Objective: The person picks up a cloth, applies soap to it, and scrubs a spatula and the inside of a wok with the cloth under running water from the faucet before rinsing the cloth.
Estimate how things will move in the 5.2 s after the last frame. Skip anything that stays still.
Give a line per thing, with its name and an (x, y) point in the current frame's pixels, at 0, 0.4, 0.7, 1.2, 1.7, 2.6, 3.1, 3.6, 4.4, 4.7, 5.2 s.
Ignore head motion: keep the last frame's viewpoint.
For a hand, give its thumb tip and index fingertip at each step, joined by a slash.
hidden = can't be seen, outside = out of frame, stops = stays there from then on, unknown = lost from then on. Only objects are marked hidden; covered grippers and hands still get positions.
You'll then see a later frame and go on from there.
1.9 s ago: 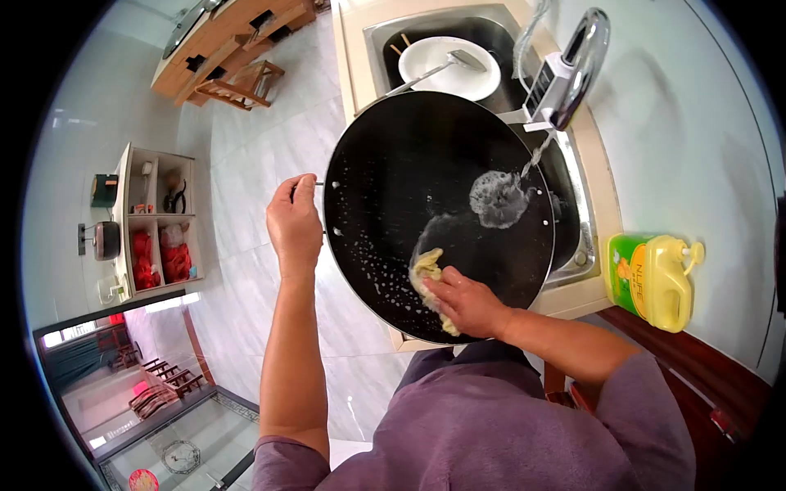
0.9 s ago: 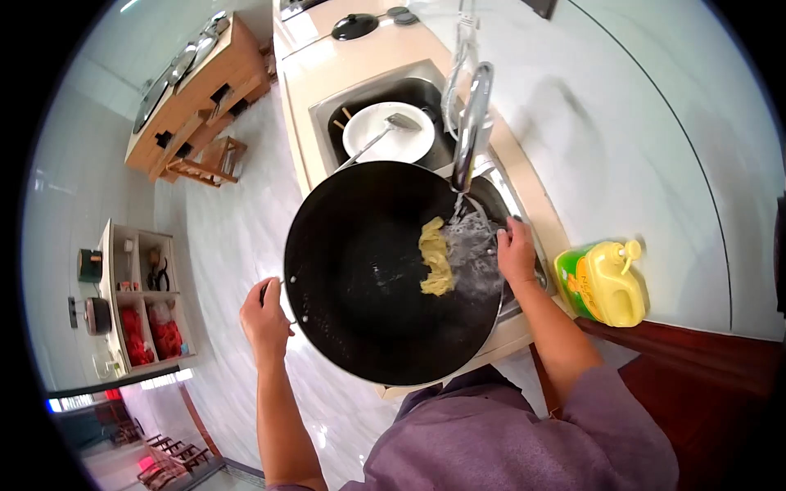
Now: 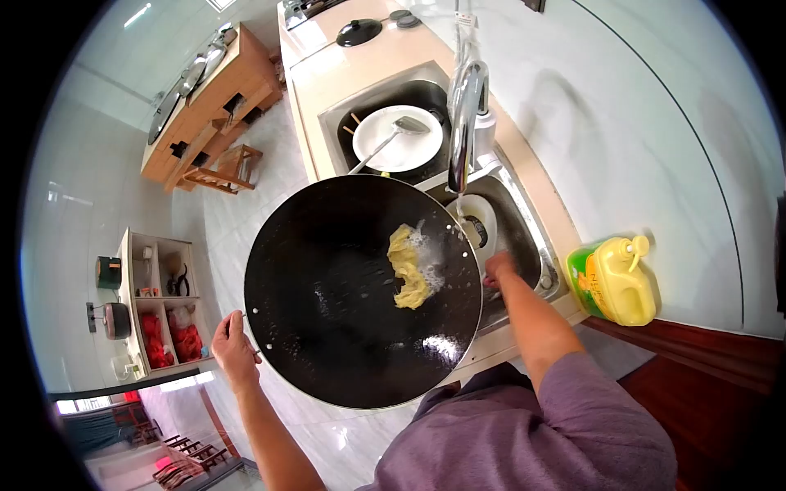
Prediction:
large black wok: (364, 291) (362, 290) (367, 287) (406, 270) stops
yellow dishcloth: (407, 266) (407, 266) (417, 274) (458, 233) (457, 224) (502, 235) (481, 241) (489, 250) (447, 264) (432, 277) (406, 301)
left hand: (235, 312)/(241, 313) (236, 311)/(242, 312) (239, 291)/(245, 291) (292, 265)/(289, 263) (446, 245)/(438, 241) (469, 211)/(451, 205) (465, 212)/(458, 208) (443, 242)/(436, 220) (455, 231)/(462, 234) (462, 218)/(457, 228) (443, 275)/(440, 270)
right hand: (486, 266)/(487, 269) (441, 259)/(447, 238) (412, 261)/(409, 252) (439, 216)/(443, 212) (447, 195)/(439, 216) (474, 175)/(468, 191) (472, 191)/(461, 208) (450, 233)/(439, 232) (462, 247)/(451, 244) (465, 230)/(447, 234) (432, 231)/(428, 243)

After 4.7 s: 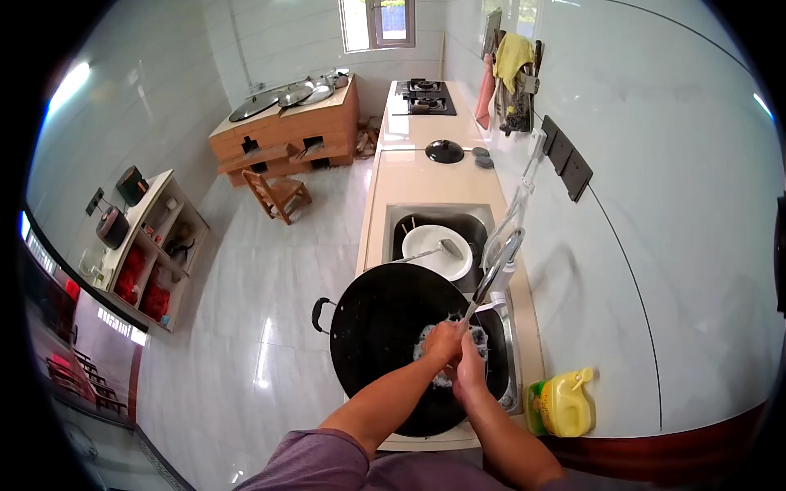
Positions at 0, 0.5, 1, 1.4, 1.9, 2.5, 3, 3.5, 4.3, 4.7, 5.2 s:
yellow dishcloth: (445, 338) (433, 341) (470, 349) (467, 364) (471, 348) (466, 350) (471, 343) (470, 340) (472, 339) (460, 349) (446, 354)
left hand: (466, 326)/(458, 334) (437, 359)/(435, 356) (461, 335)/(458, 338) (470, 329)/(468, 326) (473, 322)/(473, 323) (468, 329)/(470, 319) (467, 323)/(467, 320) (461, 337)/(456, 332) (465, 329)/(464, 329) (456, 324)/(457, 323) (453, 332)/(451, 322)
right hand: (467, 333)/(452, 333) (438, 330)/(430, 338) (464, 347)/(461, 348) (476, 369)/(475, 362) (470, 351)/(466, 354) (464, 346)/(470, 335) (470, 347)/(481, 344) (484, 332)/(489, 327) (489, 336)/(489, 332) (474, 334)/(486, 325) (466, 345)/(472, 342)

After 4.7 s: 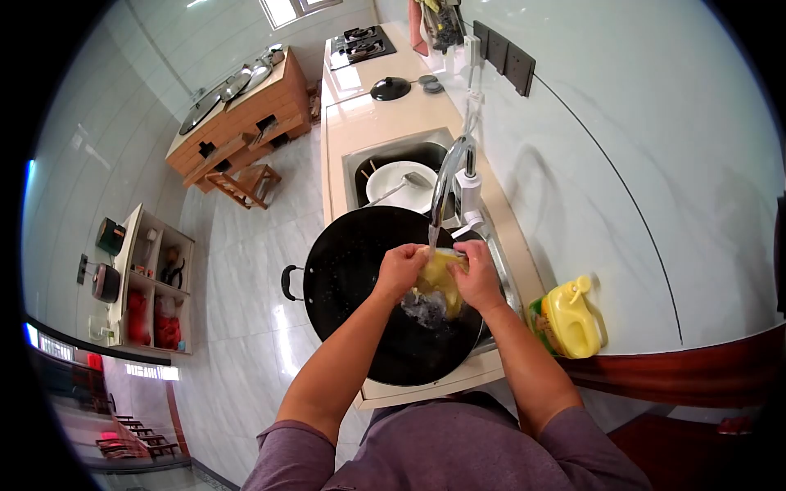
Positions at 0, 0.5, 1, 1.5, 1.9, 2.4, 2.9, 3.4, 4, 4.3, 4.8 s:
yellow dishcloth: (440, 279) (428, 287) (424, 292) (410, 284) (437, 282) (462, 276) (443, 284) (429, 287) (436, 268) (437, 272) (437, 280)
left hand: (430, 254)/(432, 252) (429, 263)/(426, 253) (418, 281)/(409, 277) (411, 268)/(414, 259) (414, 259)/(403, 256) (440, 254)/(440, 249) (411, 264)/(407, 253) (390, 279)/(389, 273) (430, 261)/(439, 260) (417, 260)/(430, 259) (434, 251)/(439, 257)
right hand: (449, 259)/(460, 247) (444, 273)/(450, 268) (416, 270)/(425, 260) (414, 291)/(416, 279) (433, 264)/(425, 256) (471, 253)/(462, 248) (477, 270)/(480, 269) (466, 280)/(472, 271) (402, 273)/(414, 278) (412, 254)/(416, 259) (449, 257)/(429, 260)

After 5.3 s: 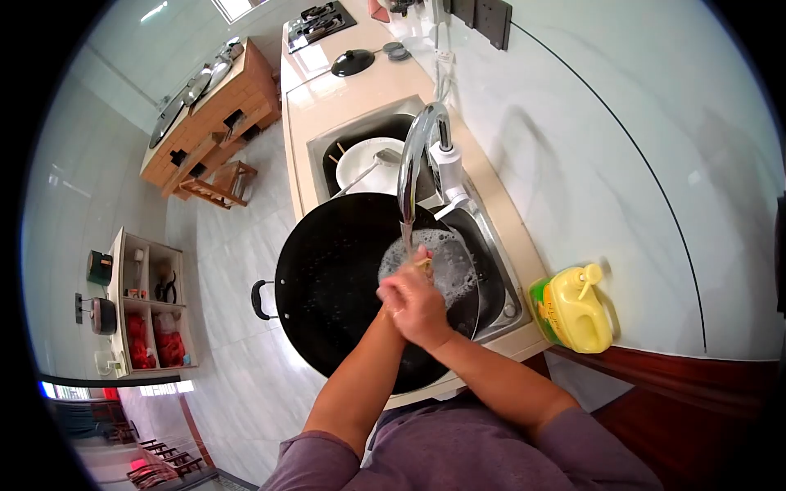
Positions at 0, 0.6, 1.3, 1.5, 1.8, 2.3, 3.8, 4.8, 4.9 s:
yellow dishcloth: (426, 265) (419, 283) (427, 275) (411, 266) (423, 280) (420, 266) (420, 280) (416, 301) (416, 303)
left hand: (417, 258)/(426, 255) (408, 256)/(412, 250) (404, 255)/(405, 242) (404, 257)/(415, 247) (414, 254)/(422, 254) (411, 259)/(422, 253) (402, 264)/(409, 257) (408, 267)/(416, 260) (408, 266)/(414, 262)
right hand: (390, 284)/(396, 279) (420, 267)/(424, 266) (442, 253)/(432, 255) (397, 289)/(400, 285) (421, 244)/(427, 251) (396, 279)/(401, 278) (434, 251)/(434, 253) (400, 268)/(405, 266) (406, 255)/(413, 253)

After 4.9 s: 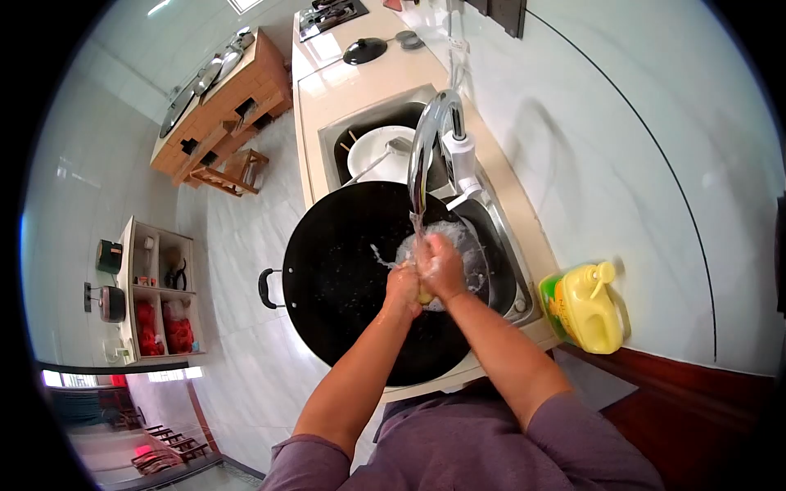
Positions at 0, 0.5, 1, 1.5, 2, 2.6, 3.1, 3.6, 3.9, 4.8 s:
yellow dishcloth: (425, 295) (422, 256) (440, 260) (454, 260) (440, 263) (422, 268) (432, 263) (408, 280) (428, 268) (428, 264)
left hand: (418, 257)/(424, 253) (412, 247)/(426, 241) (426, 234)/(429, 239) (437, 237)/(445, 240) (422, 251)/(432, 250) (411, 246)/(426, 242) (409, 252)/(414, 242) (418, 247)/(425, 250) (412, 249)/(418, 243) (409, 242)/(414, 236)
right hand: (417, 245)/(423, 244) (396, 274)/(402, 273) (447, 229)/(444, 241) (470, 237)/(459, 241) (406, 264)/(412, 265) (412, 273)/(419, 269) (451, 234)/(444, 243) (391, 276)/(405, 270) (435, 239)/(442, 247) (439, 230)/(444, 240)

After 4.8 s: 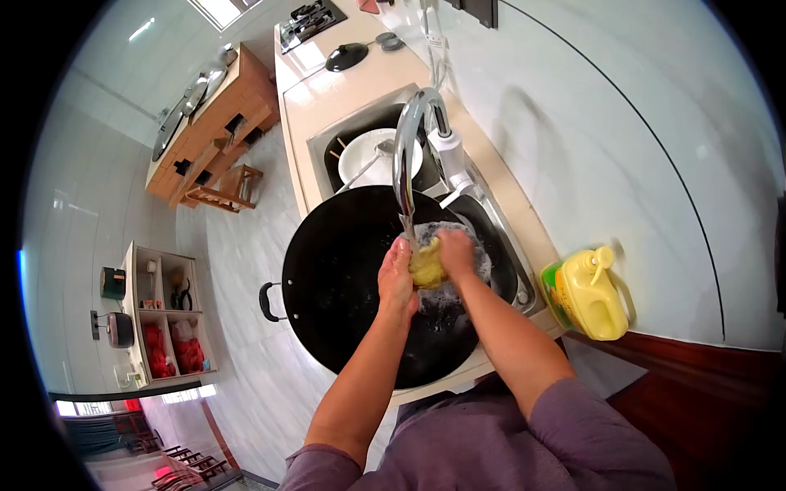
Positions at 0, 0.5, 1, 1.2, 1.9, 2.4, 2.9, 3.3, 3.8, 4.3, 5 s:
yellow dishcloth: (426, 264) (426, 288) (408, 276) (427, 271) (430, 266) (440, 251) (445, 258) (433, 287) (417, 287) (414, 294) (435, 297)
left hand: (405, 243)/(409, 237) (414, 251)/(424, 247) (416, 253)/(424, 246) (420, 247)/(428, 242) (420, 240)/(427, 238) (432, 232)/(438, 234) (420, 241)/(431, 240) (422, 248)/(432, 247) (404, 271)/(418, 268) (386, 284)/(373, 262) (391, 317)/(384, 297)
right hand: (434, 229)/(440, 239) (414, 239)/(426, 243) (398, 266)/(411, 267) (432, 233)/(439, 241) (433, 226)/(446, 234) (452, 222)/(452, 226) (458, 229)/(453, 226) (417, 243)/(428, 246) (416, 300)/(415, 285) (450, 299)/(451, 292) (473, 259)/(481, 240)

